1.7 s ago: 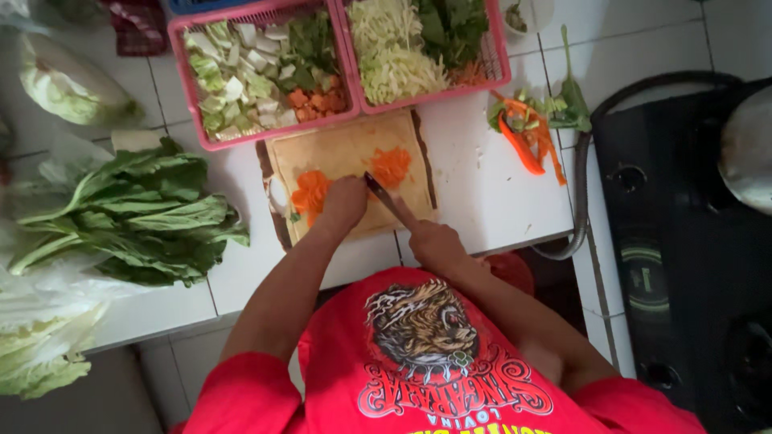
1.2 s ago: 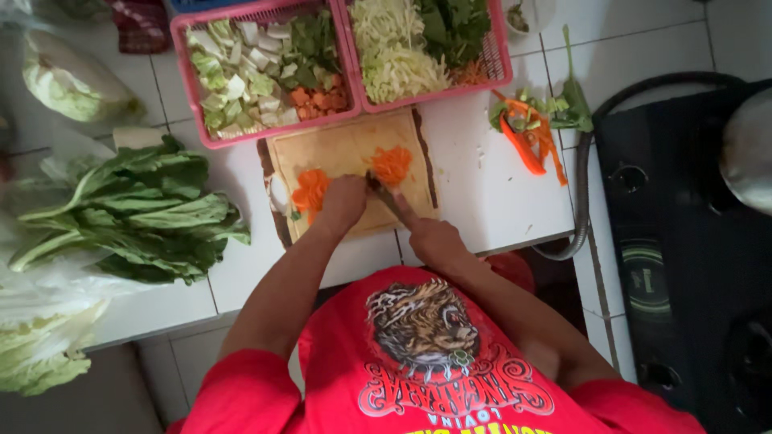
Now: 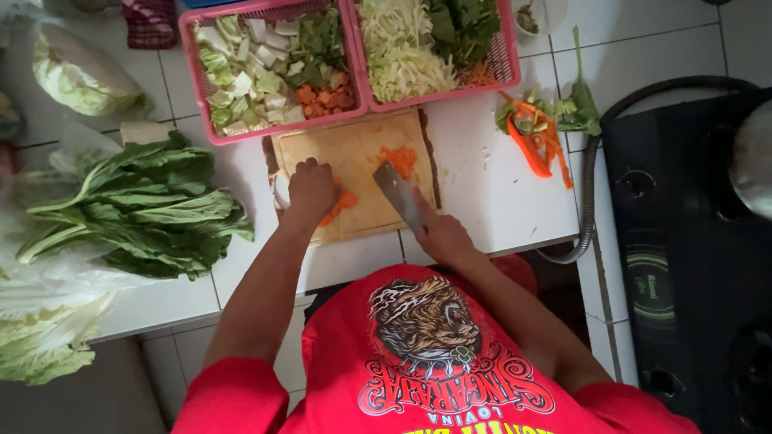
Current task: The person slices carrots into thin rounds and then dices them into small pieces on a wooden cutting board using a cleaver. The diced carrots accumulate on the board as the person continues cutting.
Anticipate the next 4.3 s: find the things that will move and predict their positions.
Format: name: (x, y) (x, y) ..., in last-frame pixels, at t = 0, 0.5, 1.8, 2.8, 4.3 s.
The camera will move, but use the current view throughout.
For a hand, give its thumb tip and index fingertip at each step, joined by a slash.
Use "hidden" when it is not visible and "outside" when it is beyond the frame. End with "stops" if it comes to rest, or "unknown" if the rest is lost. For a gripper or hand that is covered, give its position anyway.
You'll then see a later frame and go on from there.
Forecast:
round carrot slices: (340, 203) (343, 199) (312, 188) stops
left hand: (334, 183)/(326, 178) (335, 190)/(335, 181) (369, 180)/(366, 178) (365, 182)/(366, 181) (342, 171)/(343, 166)
right hand: (422, 229)/(417, 185) (420, 230)/(416, 184) (418, 226)/(398, 184) (415, 228)/(396, 184) (416, 225)/(409, 178)

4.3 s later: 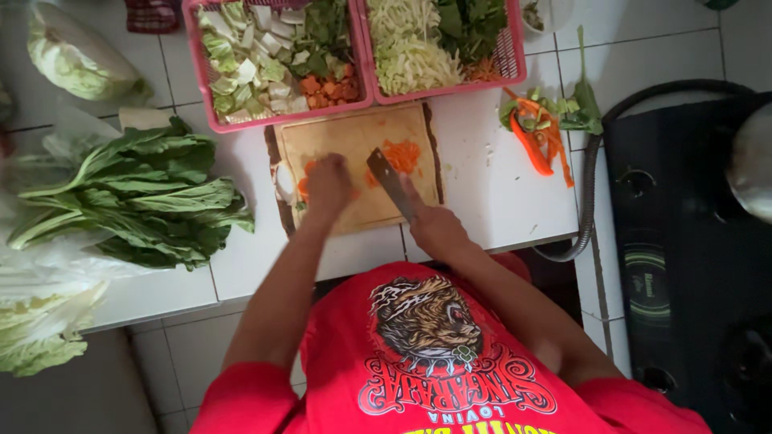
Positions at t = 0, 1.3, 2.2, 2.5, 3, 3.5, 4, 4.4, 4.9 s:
round carrot slices: (308, 178) (347, 177) (374, 175) (376, 178) (378, 180) (379, 185) hidden hidden hidden
left hand: (342, 165)/(343, 160) (358, 184)/(346, 171) (374, 180)/(368, 176) (366, 179)/(368, 177) (374, 175)/(374, 176) (376, 178)/(372, 180) (374, 179)/(374, 178) (372, 178)/(374, 178) (370, 179)/(367, 180)
right hand: (416, 221)/(410, 174) (417, 225)/(411, 179) (421, 222)/(406, 178) (423, 227)/(405, 183) (420, 226)/(401, 183) stops

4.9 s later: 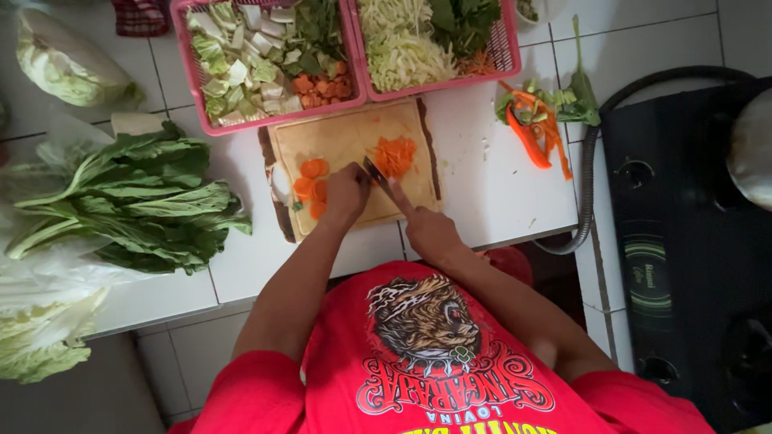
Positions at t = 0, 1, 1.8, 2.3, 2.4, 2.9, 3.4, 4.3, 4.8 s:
round carrot slices: hidden hidden (338, 191) (348, 185) (354, 185) (369, 180) stops
left hand: (367, 176)/(365, 177) (367, 180)/(364, 180) (333, 193)/(329, 183) (343, 195)/(340, 183) (352, 194)/(346, 181) (371, 186)/(363, 175) (363, 180)/(365, 176) (363, 183)/(365, 181) (359, 177)/(359, 178)

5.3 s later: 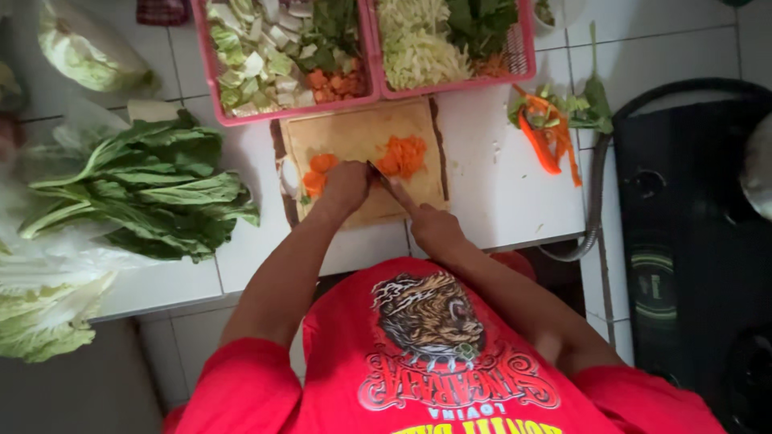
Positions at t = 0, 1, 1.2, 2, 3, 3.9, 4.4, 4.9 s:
round carrot slices: hidden hidden hidden (321, 172) (321, 172) (327, 168) (370, 173) (376, 176)
left hand: (369, 176)/(368, 178) (367, 181)/(365, 183) (365, 182)/(364, 183) (347, 179)/(347, 180) (377, 182)/(375, 180) (334, 185)/(325, 178) (369, 192)/(360, 163) (368, 184)/(368, 172)
right hand: (421, 221)/(398, 179) (414, 223)/(398, 180) (415, 223)/(399, 178) (421, 221)/(411, 174) (417, 219)/(419, 168) (414, 209)/(417, 164) (415, 212)/(412, 164) (417, 212)/(405, 166)

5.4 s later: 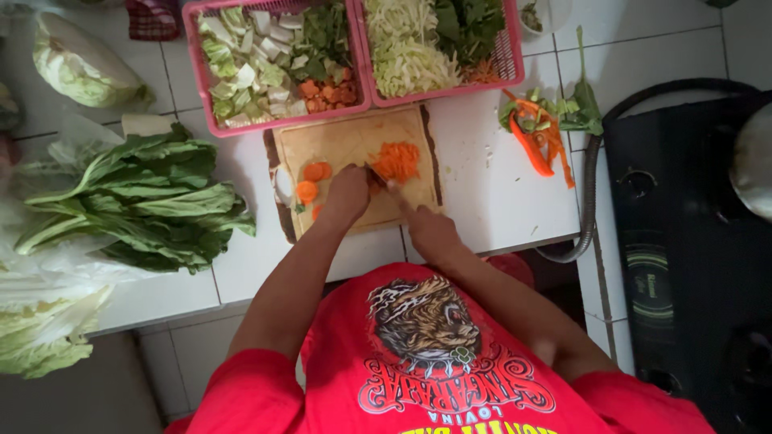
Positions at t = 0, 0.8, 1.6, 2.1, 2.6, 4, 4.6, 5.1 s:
steel cleaver: (390, 189) (387, 186) (383, 187) (383, 187) (382, 190) (380, 203) (383, 192) (391, 187)
round carrot slices: (374, 184) (372, 186) (371, 188) hidden hidden (330, 208) (331, 202) (369, 190)
left hand: (365, 187)/(373, 182) (365, 181)/(364, 180) (363, 180)/(364, 179) (363, 182)/(362, 183) (364, 186)/(361, 187) (312, 182)/(311, 177) (332, 207)/(321, 202) (366, 197)/(363, 191)

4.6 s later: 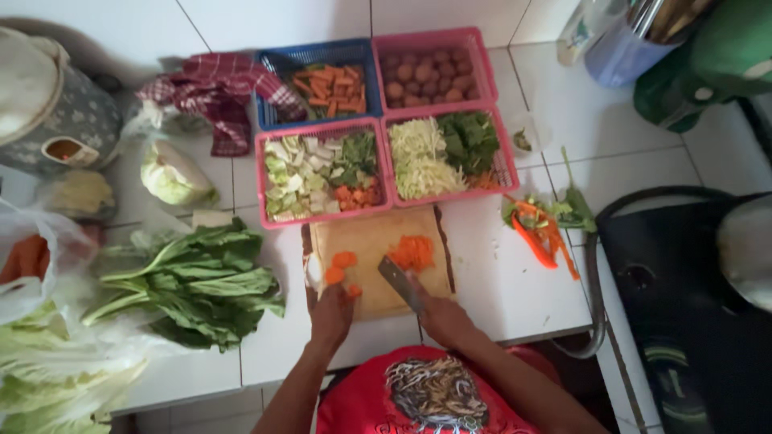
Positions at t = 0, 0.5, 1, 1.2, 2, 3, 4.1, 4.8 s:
round carrot slices: (352, 291) (388, 280) (389, 280) (389, 281) (388, 283) hidden (356, 292) (387, 280)
left hand: (352, 296)/(342, 290) (385, 287)/(382, 281) (388, 280)/(385, 277) (390, 278)/(389, 278) (383, 282)/(382, 281) (376, 283)/(377, 282) (333, 284)/(333, 284) (383, 280)/(387, 280)

